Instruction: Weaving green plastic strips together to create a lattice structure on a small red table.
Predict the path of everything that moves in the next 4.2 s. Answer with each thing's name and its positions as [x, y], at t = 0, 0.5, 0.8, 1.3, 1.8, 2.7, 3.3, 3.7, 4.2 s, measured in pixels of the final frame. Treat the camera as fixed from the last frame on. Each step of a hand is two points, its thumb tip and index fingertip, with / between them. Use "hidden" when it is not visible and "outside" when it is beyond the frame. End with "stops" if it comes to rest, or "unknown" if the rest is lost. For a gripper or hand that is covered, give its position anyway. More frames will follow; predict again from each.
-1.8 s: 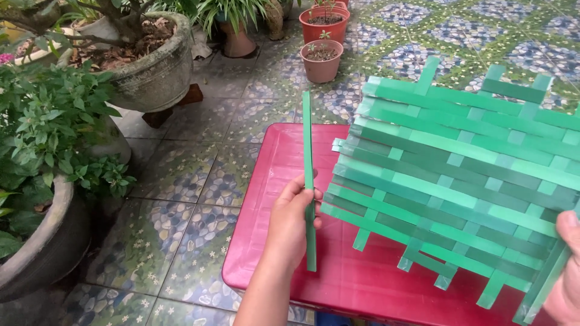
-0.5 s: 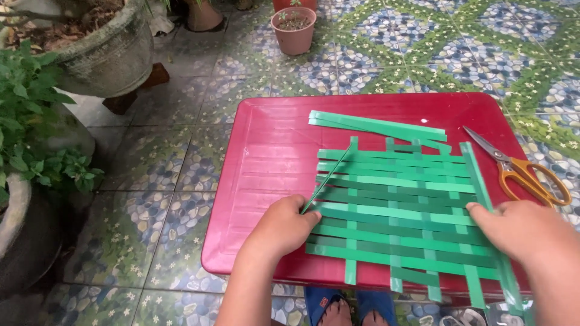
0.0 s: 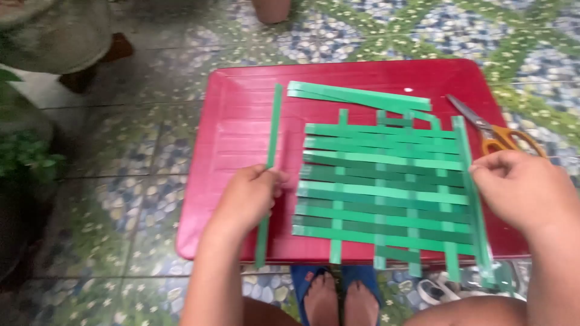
single green plastic strip: [270, 172] [282, 176] [283, 177] [271, 171] [270, 165] [275, 168] [272, 170] [274, 173] [274, 175]
left hand: [273, 178]/[291, 184] [286, 176]/[299, 185] [287, 176]/[300, 186] [278, 172]/[289, 170] [276, 169]/[278, 183] [285, 183]/[285, 179] [283, 181]/[281, 180] [287, 181]/[284, 180] [288, 175]/[282, 180]
right hand: [476, 174]/[475, 178] [479, 185]/[477, 194] [478, 185]/[485, 188] [344, 229]/[348, 218] [316, 245]/[318, 227] [317, 240]/[317, 228] [316, 239]/[316, 228] [315, 239]/[316, 228] [328, 236]/[329, 211]

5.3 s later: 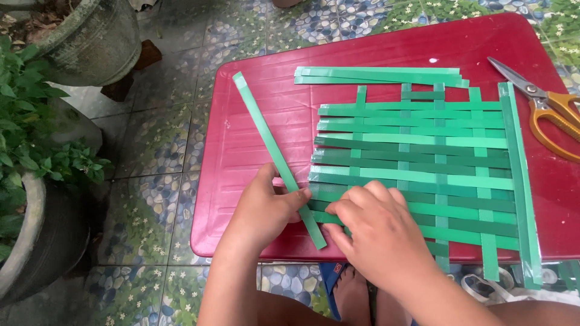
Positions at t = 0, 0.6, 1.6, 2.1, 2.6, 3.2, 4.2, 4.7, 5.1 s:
woven green plastic lattice: [419, 172] [430, 174] [416, 170] [423, 136] [421, 112] [423, 108] [425, 104] stops
single green plastic strip: [279, 161] [278, 173] [283, 178] [281, 160] [260, 128] [246, 129] [244, 117] [232, 131] [229, 131]
left hand: [307, 190]/[298, 180] [309, 197]/[297, 188] [307, 199]/[300, 185] [304, 190]/[304, 174] [286, 169]/[289, 150] [282, 167]/[286, 154] [281, 167]/[291, 168] [282, 167]/[287, 155] [283, 167]/[289, 167]
right hand: [327, 230]/[334, 213] [327, 230]/[334, 209] [501, 149]/[528, 144] [539, 112]/[527, 106] [557, 103]/[563, 119] [561, 101]/[555, 90] [572, 101]/[564, 90] [575, 103]/[563, 88] [576, 103]/[567, 90]

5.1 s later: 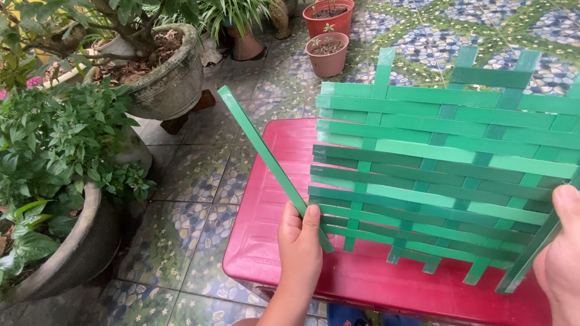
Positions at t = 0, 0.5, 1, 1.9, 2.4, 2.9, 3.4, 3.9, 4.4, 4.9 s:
single green plastic strip: [277, 172] [295, 159] [284, 166] [279, 167] [277, 164] [298, 161] [280, 171] [275, 177] [275, 180] [300, 172]
left hand: [314, 206]/[318, 207] [315, 209]/[323, 212] [315, 207]/[318, 208] [315, 205]/[321, 202] [313, 204]/[318, 198] [316, 208]/[329, 204] [317, 207]/[322, 199] [313, 205]/[318, 195] [316, 205]/[320, 196] [316, 206]/[325, 206]
right hand: [563, 190]/[556, 178] [567, 189]/[562, 183] [569, 189]/[561, 180] [569, 189]/[564, 176] [571, 189]/[569, 176] [575, 187]/[567, 175] [565, 189]/[564, 177] [562, 193]/[567, 193] stops

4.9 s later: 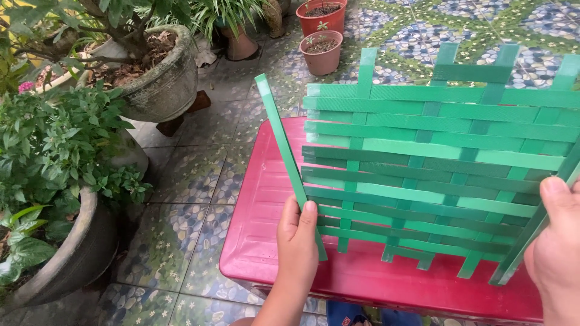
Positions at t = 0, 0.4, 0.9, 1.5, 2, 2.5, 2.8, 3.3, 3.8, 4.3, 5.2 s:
woven green plastic lattice: [426, 169] [427, 171] [424, 173] [420, 174] [420, 175] [419, 175] [419, 176] [421, 176] [421, 176] [428, 175] [419, 183]
single green plastic strip: [293, 170] [293, 173] [290, 178] [291, 180] [289, 182] [290, 183] [287, 185] [286, 184] [288, 185] [287, 183] [298, 192]
left hand: [310, 203]/[318, 203] [312, 205]/[318, 203] [308, 202]/[318, 194] [302, 198]/[306, 190] [301, 198]/[309, 201] [300, 199]/[310, 196] [298, 199]/[304, 207] [299, 199]/[306, 199] [300, 198]/[307, 200] [301, 200]/[312, 199] [302, 199]/[314, 202]
right hand: [553, 184]/[558, 182] [554, 183]/[554, 166] [553, 185]/[550, 162] [545, 185]/[546, 168] [542, 185]/[543, 146] [539, 186]/[544, 144] [538, 186]/[543, 144] [542, 186]/[548, 144] [541, 187]/[545, 146] [547, 185]/[553, 147] [537, 185]/[532, 157]

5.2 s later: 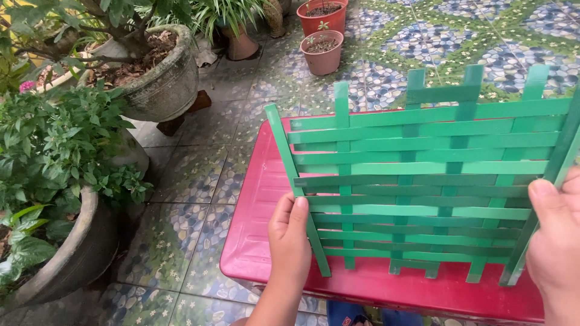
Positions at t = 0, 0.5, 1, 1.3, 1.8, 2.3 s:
single green plastic strip: [299, 191] [294, 196] stops
left hand: [303, 199]/[314, 202] [306, 199]/[307, 198] [305, 198]/[307, 194] [306, 198]/[307, 190] stops

